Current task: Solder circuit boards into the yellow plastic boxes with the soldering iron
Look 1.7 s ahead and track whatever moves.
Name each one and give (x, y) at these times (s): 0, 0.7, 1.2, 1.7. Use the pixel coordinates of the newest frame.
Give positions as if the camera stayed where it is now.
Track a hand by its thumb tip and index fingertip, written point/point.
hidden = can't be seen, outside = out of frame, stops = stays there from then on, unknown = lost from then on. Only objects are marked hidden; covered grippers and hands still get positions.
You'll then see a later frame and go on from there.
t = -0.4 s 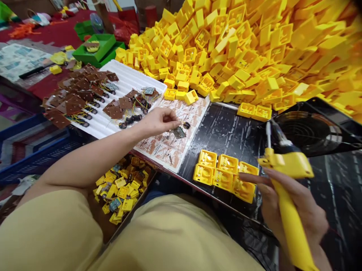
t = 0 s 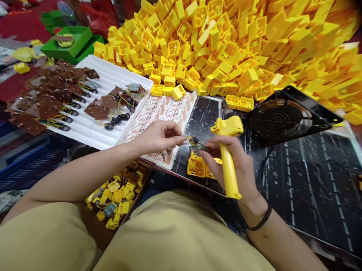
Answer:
yellow soldering iron: (227, 149) (231, 146) (238, 150) (244, 155)
small green circuit board with wires: (199, 146) (203, 147) (207, 148) (207, 155)
left hand: (186, 139)/(179, 140) (190, 145)/(194, 141) (187, 151)/(191, 148) (200, 152)/(195, 149)
right hand: (199, 151)/(208, 143) (202, 152)/(212, 144) (206, 155)/(217, 147) (209, 158)/(222, 148)

